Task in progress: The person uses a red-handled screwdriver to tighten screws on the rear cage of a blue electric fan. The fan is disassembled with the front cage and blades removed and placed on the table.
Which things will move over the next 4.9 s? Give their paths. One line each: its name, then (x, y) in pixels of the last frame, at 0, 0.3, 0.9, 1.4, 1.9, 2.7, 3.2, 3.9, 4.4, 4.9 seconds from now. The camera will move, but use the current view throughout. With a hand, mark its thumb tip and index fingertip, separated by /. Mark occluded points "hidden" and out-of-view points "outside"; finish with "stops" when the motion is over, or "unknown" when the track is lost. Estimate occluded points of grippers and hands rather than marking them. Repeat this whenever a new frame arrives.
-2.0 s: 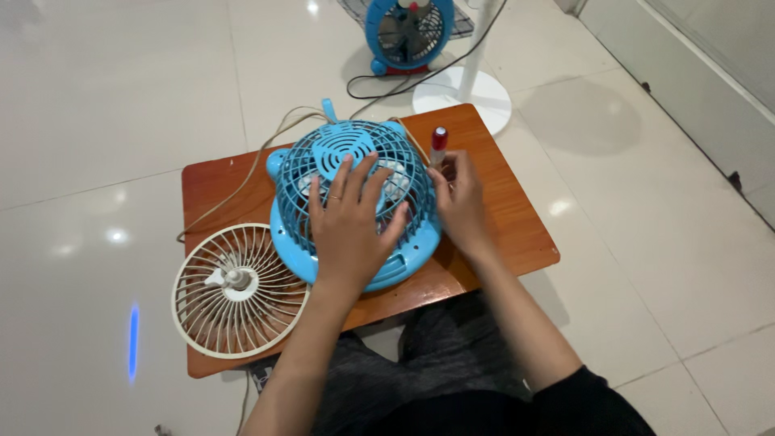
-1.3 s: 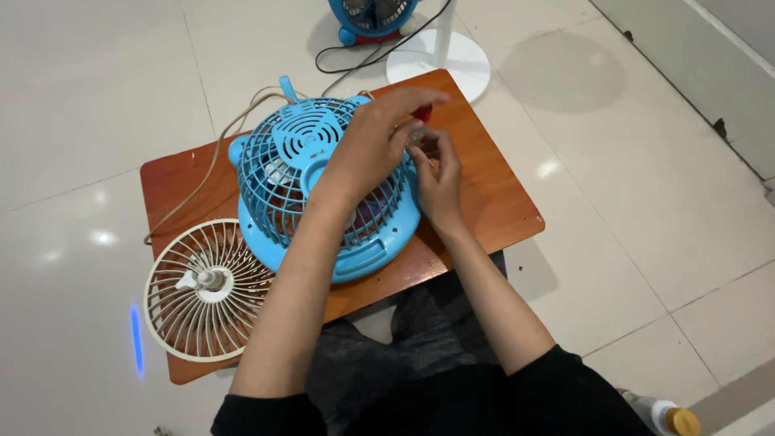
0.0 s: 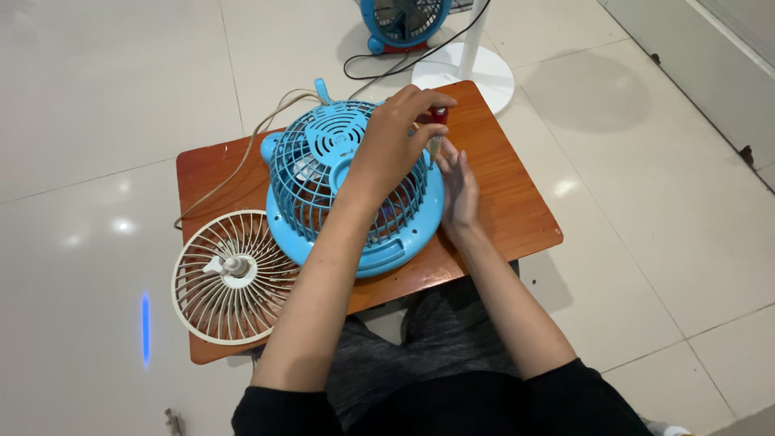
left hand: (445, 128)/(450, 102) (450, 126)/(426, 104) (445, 125)/(449, 107) (442, 122)/(455, 107) (456, 131)/(435, 111) (441, 119)/(438, 97) (437, 121)/(458, 92) (444, 122)/(435, 105) (438, 117)/(450, 93) (436, 125)/(455, 91)
right hand: (464, 149)/(439, 135) (459, 151)/(438, 132) (432, 161)/(426, 155) (431, 158)/(427, 154) (427, 161)/(426, 153) (425, 161)/(431, 150) (426, 157)/(428, 156) stops

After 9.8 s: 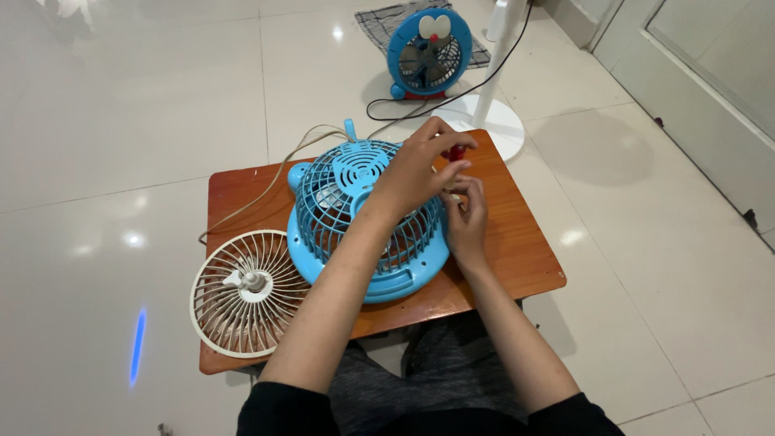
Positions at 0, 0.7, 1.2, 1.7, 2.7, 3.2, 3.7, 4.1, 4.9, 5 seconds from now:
left hand: (461, 167)/(473, 145) (463, 160)/(489, 133) (466, 162)/(488, 135) (464, 157)/(489, 135) (460, 159)/(483, 136) (466, 161)/(478, 138) (469, 166)/(460, 149) (466, 159)/(462, 139) (460, 163)/(472, 132) (455, 158)/(474, 136)

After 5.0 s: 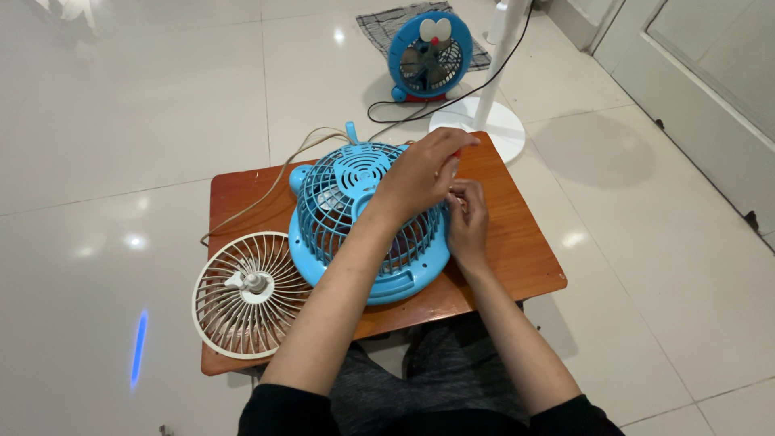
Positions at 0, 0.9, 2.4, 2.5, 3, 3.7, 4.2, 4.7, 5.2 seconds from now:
red-handled screwdriver: (452, 174) (451, 175) (457, 177) (457, 177) (437, 144) (256, 193) (260, 216) (267, 220) (274, 219)
left hand: (456, 160)/(475, 138) (466, 164)/(459, 144) (463, 170)/(483, 144) (465, 168)/(481, 139) (449, 128)/(446, 93) (247, 173)/(235, 141) (253, 196)/(246, 167) (275, 201)/(262, 173) (277, 201)/(272, 173)
right hand: (449, 194)/(446, 188) (446, 195)/(447, 189) (451, 194)/(445, 187) (452, 194)/(444, 187) (436, 202)/(435, 175) (429, 204)/(423, 170) (307, 225)/(298, 202) stops

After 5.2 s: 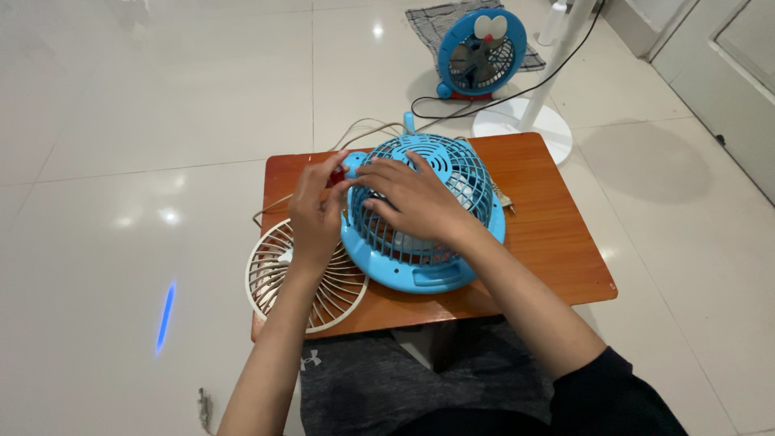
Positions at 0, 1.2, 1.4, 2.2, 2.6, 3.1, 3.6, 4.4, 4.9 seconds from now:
left hand: (345, 179)/(345, 151) (350, 205)/(350, 197) (348, 205)/(347, 195) (346, 205)/(344, 189) (349, 205)/(347, 194) (352, 206)/(342, 197) (347, 206)/(343, 194) (349, 208)/(342, 196) (342, 206)/(339, 190)
right hand: (367, 206)/(356, 181) (319, 178)/(348, 173) (321, 176)/(347, 170) (340, 171)/(343, 158) (325, 177)/(335, 159) (331, 174)/(343, 163) (333, 174)/(323, 158) (333, 177)/(345, 165) (340, 177)/(323, 169)

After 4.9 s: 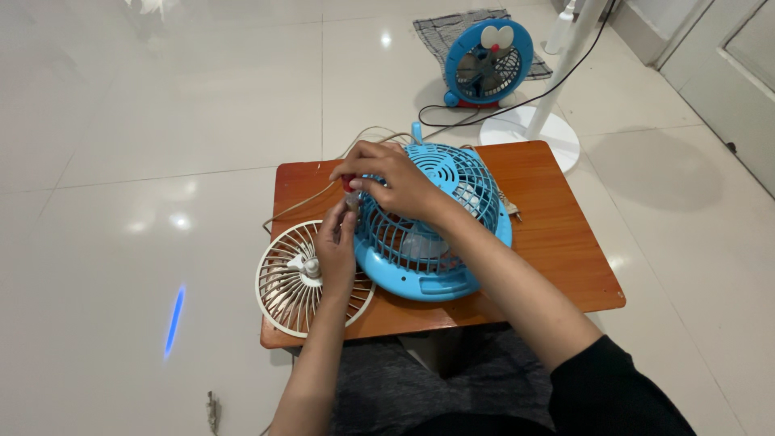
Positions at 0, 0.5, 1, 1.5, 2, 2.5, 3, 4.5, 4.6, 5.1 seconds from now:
right hand: (351, 186)/(334, 178) (345, 189)/(348, 176) (345, 186)/(334, 168) (341, 189)/(347, 172) (337, 195)/(337, 173) (348, 184)/(346, 176) stops

